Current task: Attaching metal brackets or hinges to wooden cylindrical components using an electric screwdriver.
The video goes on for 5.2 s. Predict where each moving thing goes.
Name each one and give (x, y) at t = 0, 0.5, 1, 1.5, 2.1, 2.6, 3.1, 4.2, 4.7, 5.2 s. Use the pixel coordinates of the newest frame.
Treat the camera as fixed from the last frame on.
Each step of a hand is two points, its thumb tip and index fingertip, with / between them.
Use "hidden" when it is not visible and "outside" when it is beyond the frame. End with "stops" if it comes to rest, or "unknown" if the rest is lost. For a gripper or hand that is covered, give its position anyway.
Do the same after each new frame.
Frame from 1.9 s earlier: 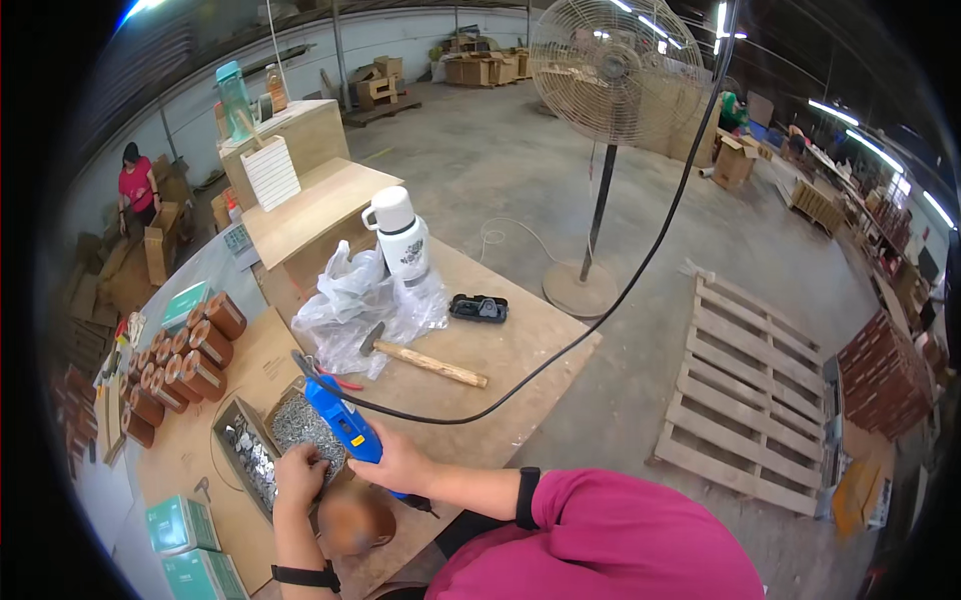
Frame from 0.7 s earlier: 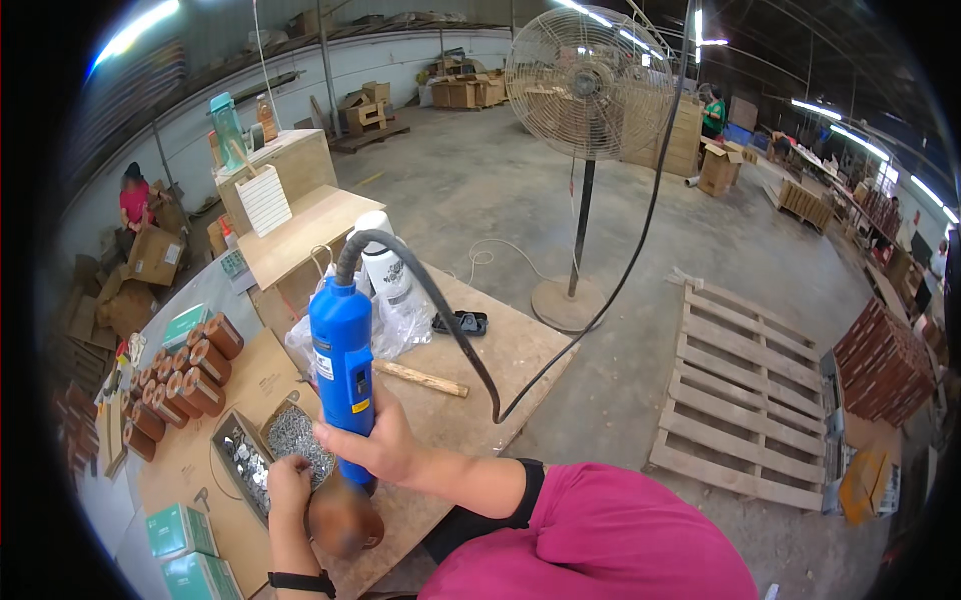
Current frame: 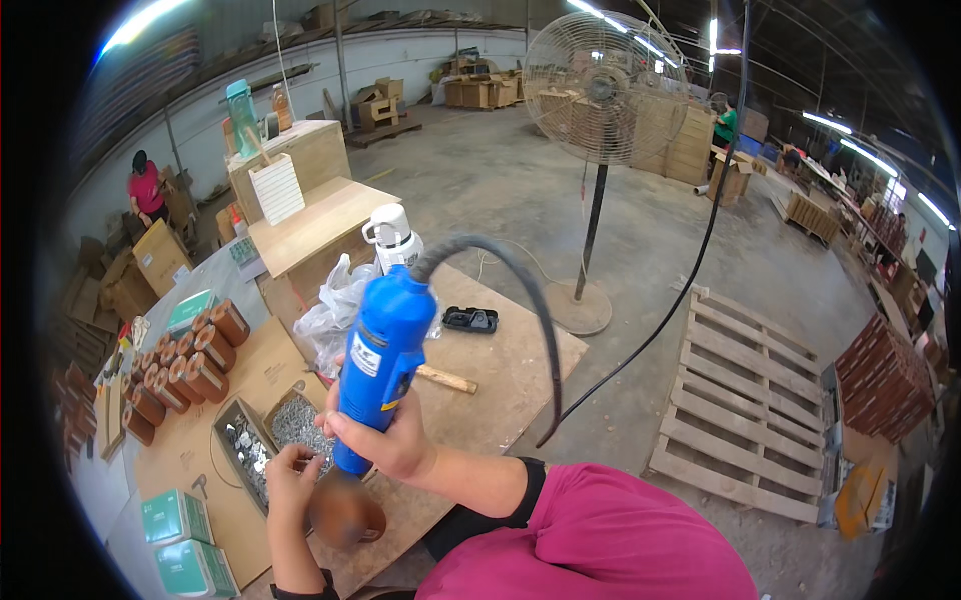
blue electric screwdriver: (375, 375) (390, 376) (380, 383) (376, 383) (349, 389) (297, 405) (280, 427) stops
left hand: (319, 465)/(311, 460) (333, 496)/(325, 491) (339, 504)/(327, 502) (338, 507)/(328, 503) (351, 524)/(342, 514) (352, 533)/(347, 509) unknown
right hand: (335, 420)/(341, 359) (336, 426)/(343, 355) (328, 438)/(331, 363) (326, 439)/(326, 365) (313, 460)/(303, 381) (284, 464)/(266, 403) (275, 490)/(248, 432) (277, 490)/(253, 460) (276, 495)/(264, 471) (278, 502)/(267, 482)

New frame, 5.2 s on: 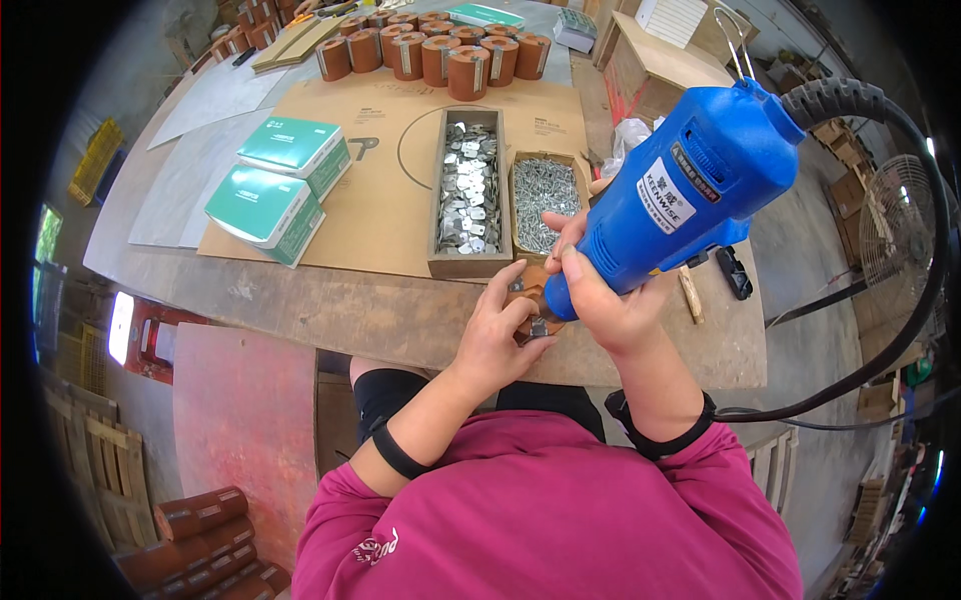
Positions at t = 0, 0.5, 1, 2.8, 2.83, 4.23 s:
blue electric screwdriver: (668, 201) (679, 221) (736, 251) (668, 288) (668, 288) (676, 287)
brown wooden cylinder: (535, 303) (532, 302) (537, 299) (530, 311) (529, 311) (514, 309)
right hand: (560, 252)/(577, 223) (579, 269)/(606, 187) (669, 260)/(703, 197) (616, 301)/(647, 268) (616, 301)/(647, 267) (630, 294)/(659, 263)

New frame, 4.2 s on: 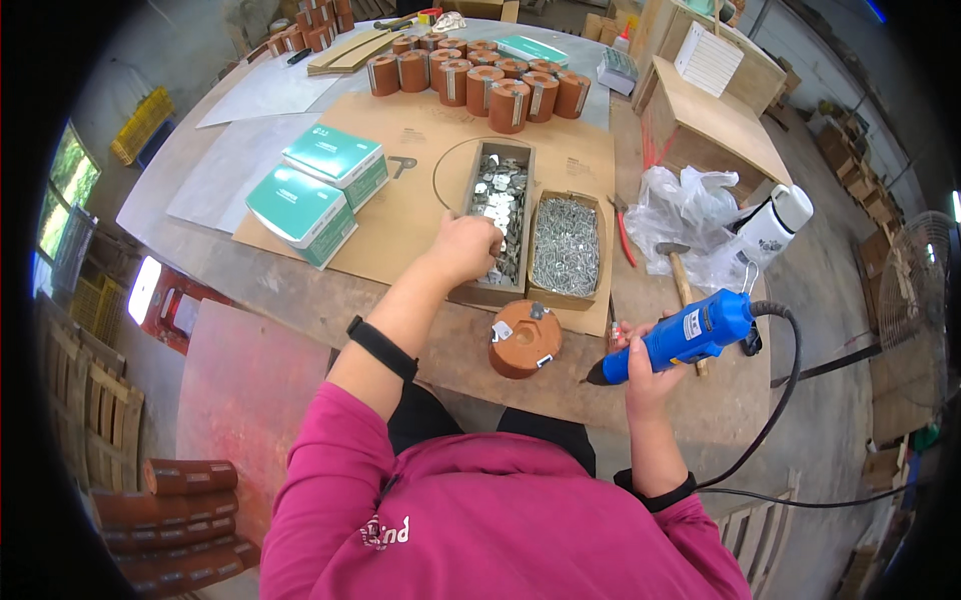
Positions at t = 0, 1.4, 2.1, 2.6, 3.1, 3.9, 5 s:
blue electric screwdriver: (680, 336) (641, 307) (646, 307) (636, 304) (634, 304) (639, 304) (644, 308)
brown wooden cylinder: (524, 339) (506, 328) (504, 333) (506, 333) stops
left hand: (485, 259)/(490, 254) (516, 349)/(521, 321) (498, 367)/(507, 334) stops
right hand: (634, 339)/(666, 312) (610, 327)/(650, 298) (612, 327)/(649, 298) (608, 325)/(648, 297) (607, 326)/(645, 300) (607, 325)/(650, 297) (612, 328)/(652, 299)

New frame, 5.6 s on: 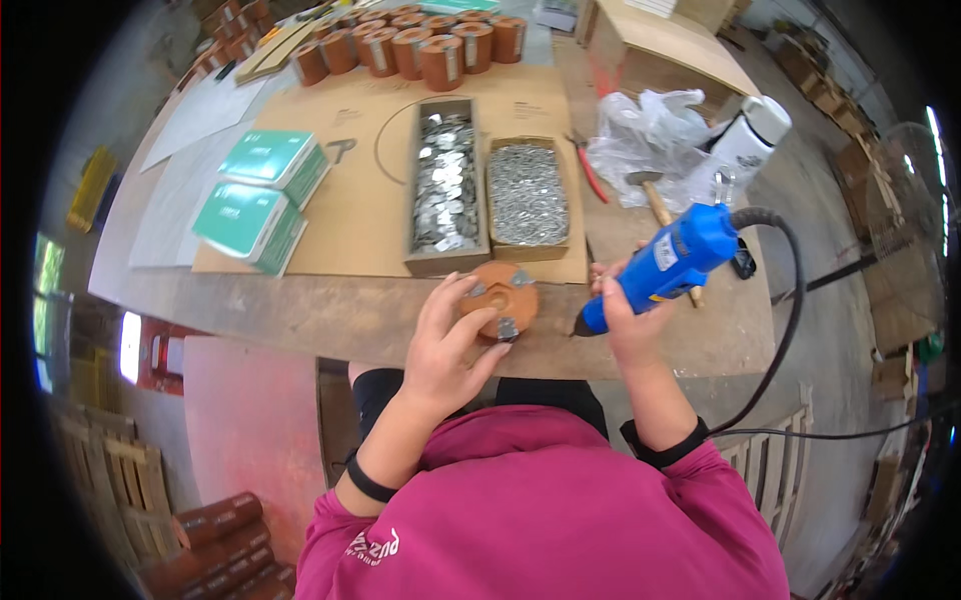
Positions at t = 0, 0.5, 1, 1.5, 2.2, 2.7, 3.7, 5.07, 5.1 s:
blue electric screwdriver: (664, 270) (665, 270) (664, 267) (662, 267) (662, 267) (684, 251) (743, 310) (670, 214) (669, 211)
small silver screw: hidden hidden hidden hidden hidden (491, 236) (512, 331) hidden hidden
left hand: (498, 346)/(493, 312) (503, 346)/(500, 319) (502, 345)/(498, 321) (511, 260)/(507, 229) (509, 218)/(508, 207) (488, 246)/(486, 233) (512, 337)/(502, 327) (496, 339)/(505, 314) (499, 341)/(506, 313)
right hand: (605, 280)/(633, 254) (611, 278)/(647, 239) (612, 274)/(645, 238) (614, 276)/(645, 239) (618, 274)/(646, 241) (649, 251)/(671, 210) (720, 336)/(744, 200) (530, 266)/(582, 165) (528, 263)/(578, 164)

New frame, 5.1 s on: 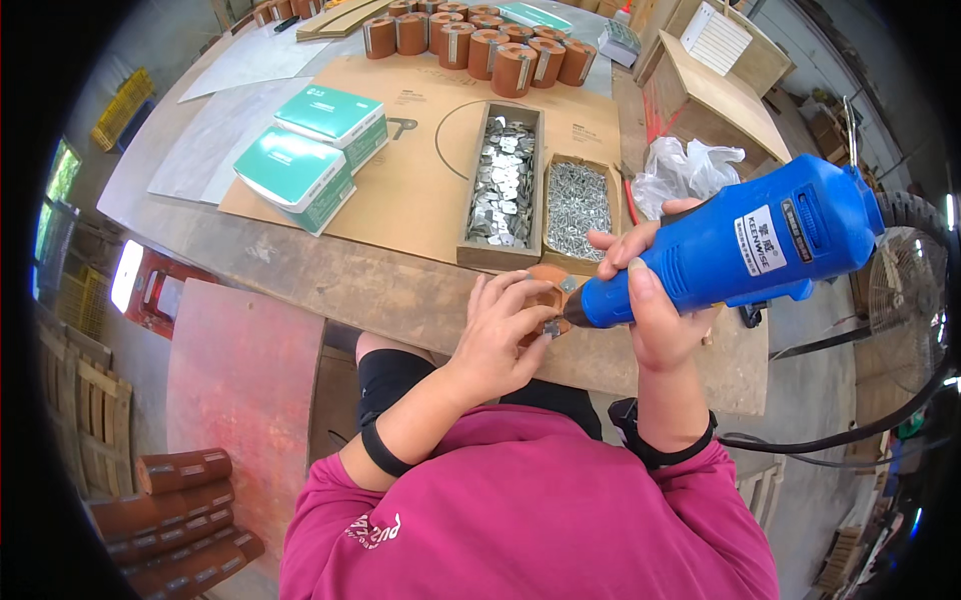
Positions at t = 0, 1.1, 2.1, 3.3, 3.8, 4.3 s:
blue electric screwdriver: (728, 247) (697, 210) (739, 264) (678, 291) stops
brown wooden cylinder: (550, 297) (546, 303) (548, 301) (537, 301) (529, 302) (517, 288)
small metal bracket: (553, 328) (551, 330) (547, 325) (539, 323) (524, 326) (503, 306)
left hand: (540, 338)/(553, 313) (553, 343)/(547, 314) (551, 343)/(547, 308) (534, 344)/(509, 279) (521, 349)/(493, 294) (519, 326)/(490, 279)
right hand: (615, 265)/(672, 195) (596, 249)/(620, 203) (723, 251)/(732, 236) (569, 300)/(574, 275) (554, 306)/(562, 287) (592, 314)/(592, 312)

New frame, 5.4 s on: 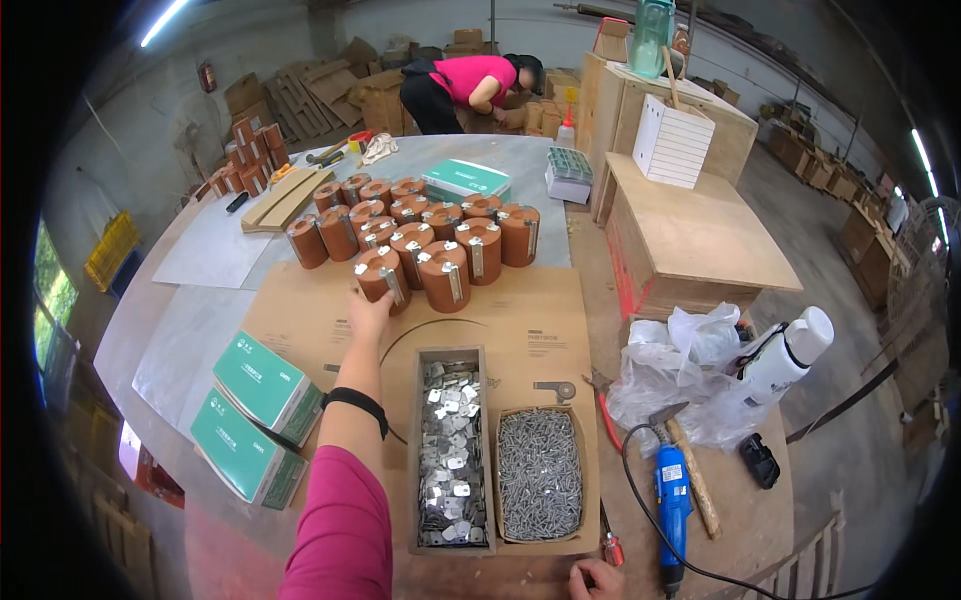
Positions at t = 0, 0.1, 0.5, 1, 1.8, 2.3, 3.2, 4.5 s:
blue electric screwdriver: (673, 510) (673, 510) (673, 510) (673, 510) (673, 510) (673, 510) (676, 489) (675, 489)
brown wooden cylinder: hidden hidden hidden hidden hidden outside (515, 592) outside
left hand: (394, 296)/(361, 288) (390, 288)/(354, 280) (377, 375)/(338, 319) (237, 598)/(208, 583) unknown
right hand: (576, 568)/(578, 566) (577, 569)/(579, 567) (583, 560)/(585, 561) (596, 531)/(601, 523) (594, 539)/(605, 528) (613, 516)/(616, 514) (654, 520)/(671, 500) (665, 505)/(698, 468)

